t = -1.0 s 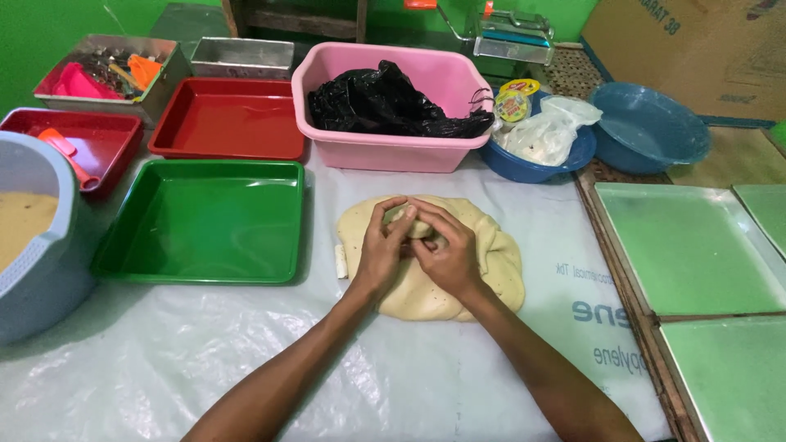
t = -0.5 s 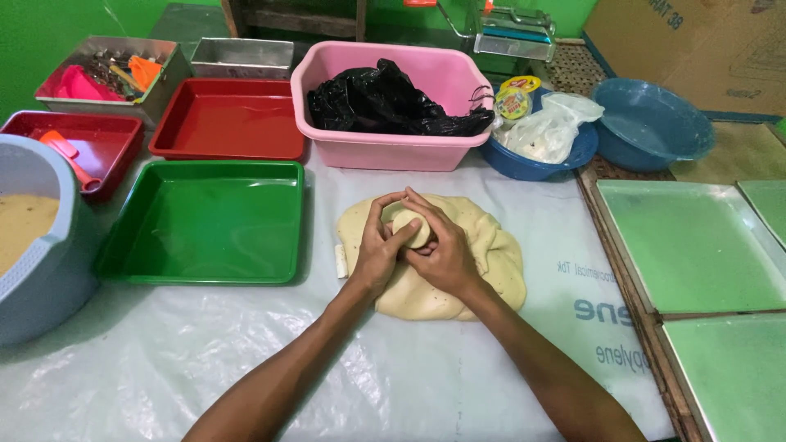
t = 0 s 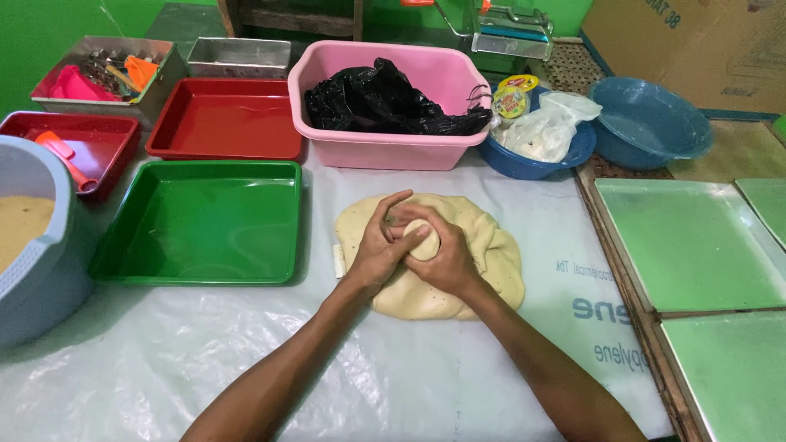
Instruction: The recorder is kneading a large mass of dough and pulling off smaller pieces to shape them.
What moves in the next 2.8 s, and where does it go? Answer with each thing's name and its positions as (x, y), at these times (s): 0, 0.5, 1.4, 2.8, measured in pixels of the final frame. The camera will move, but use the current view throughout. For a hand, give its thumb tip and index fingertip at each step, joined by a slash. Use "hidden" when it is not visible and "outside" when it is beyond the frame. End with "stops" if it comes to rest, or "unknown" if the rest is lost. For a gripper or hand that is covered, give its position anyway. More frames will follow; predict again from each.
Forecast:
left hand: (424, 229)/(408, 193) (428, 244)/(412, 196) (422, 236)/(400, 194) (422, 245)/(407, 190)

